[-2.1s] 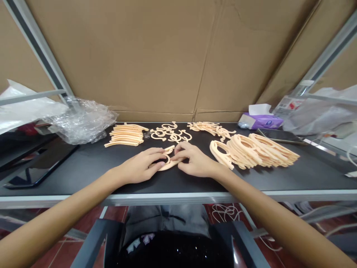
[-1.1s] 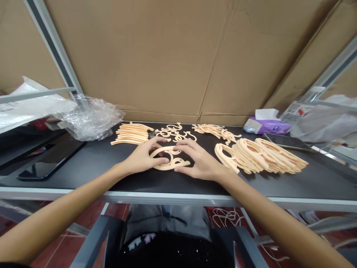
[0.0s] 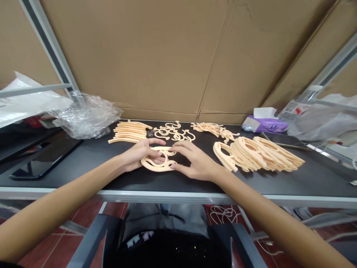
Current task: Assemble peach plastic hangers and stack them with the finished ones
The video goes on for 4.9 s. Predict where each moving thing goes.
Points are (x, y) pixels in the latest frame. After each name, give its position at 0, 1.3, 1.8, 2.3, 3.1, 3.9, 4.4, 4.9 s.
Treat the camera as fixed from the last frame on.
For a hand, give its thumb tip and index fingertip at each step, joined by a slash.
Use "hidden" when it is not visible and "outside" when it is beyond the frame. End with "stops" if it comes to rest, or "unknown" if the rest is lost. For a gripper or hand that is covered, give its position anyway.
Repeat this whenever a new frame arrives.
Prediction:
folded peach plastic hanger: (161, 159) (159, 159) (159, 159) (158, 158) (158, 159) (216, 147) (229, 154) (228, 154)
left hand: (163, 156)/(165, 143) (162, 154)/(165, 143) (162, 153)/(166, 145) (161, 153)/(166, 147) (159, 153)/(166, 148) (160, 142)/(167, 147) (163, 146)/(168, 150) (164, 146)/(169, 150)
right hand: (172, 166)/(169, 153) (171, 166)/(167, 154) (172, 165)/(166, 156) (173, 165)/(166, 161) (171, 172)/(165, 166) (218, 159)/(218, 150) (233, 157)/(240, 154) (231, 159)/(238, 157)

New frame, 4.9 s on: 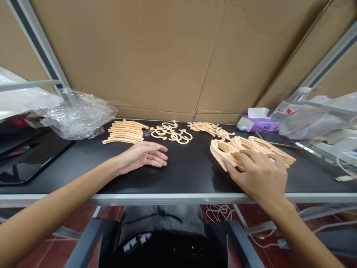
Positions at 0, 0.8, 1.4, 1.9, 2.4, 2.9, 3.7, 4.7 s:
small curved peach hanger part: hidden hidden hidden hidden hidden (204, 131) (179, 132) (177, 141)
left hand: (162, 147)/(167, 151) (153, 142)/(154, 141) (128, 137)/(126, 138) (131, 140)/(133, 141) (132, 141)/(135, 141) (133, 143)/(136, 142) (133, 142)/(136, 141) (128, 141)/(132, 140)
right hand: (228, 159)/(235, 157) (199, 142)/(201, 143) (174, 135)/(175, 137) (206, 126)/(201, 126) (205, 137)/(198, 133) (202, 137)/(199, 135) (179, 130)/(177, 117) (181, 136)/(175, 130)

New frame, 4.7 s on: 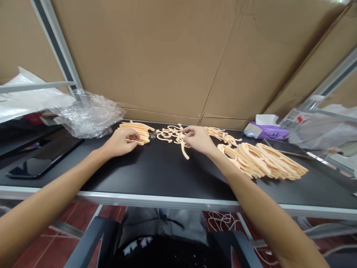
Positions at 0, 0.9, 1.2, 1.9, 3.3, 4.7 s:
small curved peach hanger part: (183, 144) (200, 133) hidden hidden hidden hidden
peach plastic hanger arm: hidden hidden hidden (132, 141) (165, 140) (157, 137)
left hand: (134, 142)/(139, 141) (128, 135)/(131, 136) (130, 138)/(134, 139) (141, 142)/(140, 142) (166, 142)/(168, 142) (162, 138)/(159, 140)
right hand: (187, 139)/(181, 133) (204, 138)/(199, 138) (188, 136)/(183, 139) (192, 135)/(188, 138) (179, 139)/(175, 139) (183, 136)/(179, 138)

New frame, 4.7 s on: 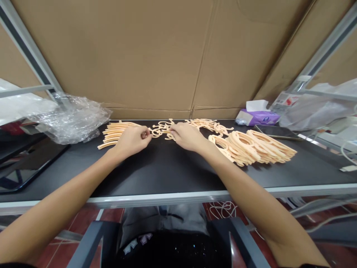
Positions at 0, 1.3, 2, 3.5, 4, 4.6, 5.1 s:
peach plastic hanger arm: (146, 136) (153, 133) (153, 134) (153, 138) (154, 139) (154, 141) (155, 142)
peach plastic hanger hook: (170, 134) (166, 128) (166, 129) (163, 136) stops
left hand: (151, 136)/(149, 138) (159, 131)/(160, 131) (162, 134)/(162, 136) (159, 139)/(158, 143) (157, 140)/(160, 142) (154, 142)/(159, 147) (152, 143)/(157, 149)
right hand: (172, 131)/(169, 134) (159, 137)/(161, 138) (160, 135)/(162, 140) (166, 139)/(170, 148) (166, 139)/(169, 147) stops

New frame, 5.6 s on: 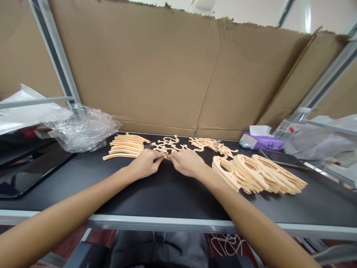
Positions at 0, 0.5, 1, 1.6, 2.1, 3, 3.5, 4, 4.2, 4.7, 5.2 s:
peach plastic hanger arm: (162, 156) (172, 155) (157, 159) (140, 152) (143, 139) (140, 140) (145, 145) (145, 148) (144, 147) (154, 158) (154, 162)
peach plastic hanger hook: (168, 154) (157, 135) (158, 125) (142, 114) (148, 112) (154, 128) (154, 132) (155, 138) (154, 136) (161, 151) (161, 154)
peach plastic hanger arm: (117, 156) (117, 156) (117, 156) hidden hidden (137, 160) (144, 160) (155, 161) (150, 161) (169, 160) (174, 153)
left hand: (162, 158)/(165, 164) (163, 149)/(163, 152) (151, 135)/(150, 138) (135, 119)/(137, 128) (151, 130)/(148, 132) (150, 140)/(146, 138) (156, 147)/(153, 147) (154, 152)/(151, 152) (154, 149)/(150, 149) (166, 167)/(162, 165) (165, 166)/(162, 167)
right hand: (172, 156)/(173, 163) (182, 136)/(181, 145) (204, 135)/(203, 141) (162, 159)/(161, 160) (169, 154)/(168, 157) (146, 163)/(149, 162) (148, 168)/(148, 165) (166, 164)/(156, 162) (156, 164)/(147, 161) (164, 161)/(162, 162) (173, 151)/(171, 156)

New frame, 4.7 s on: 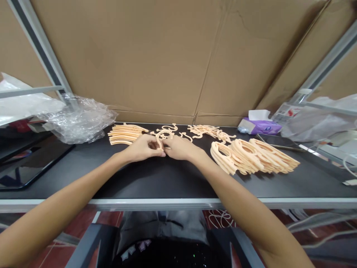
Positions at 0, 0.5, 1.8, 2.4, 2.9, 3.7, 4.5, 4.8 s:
peach plastic hanger arm: (154, 147) (154, 150) (153, 147) (154, 146) (155, 145) (154, 146) (150, 157) (148, 158)
peach plastic hanger arm: (168, 147) (173, 140) (179, 153) (179, 152) (180, 153) (178, 151) (179, 157) (178, 159)
right hand: (163, 149)/(162, 150) (172, 139)/(170, 144) (170, 152)/(176, 157) (172, 149)/(179, 156) (172, 151)/(178, 156) (174, 149)/(182, 158) (171, 153)/(180, 162) (169, 155)/(179, 163)

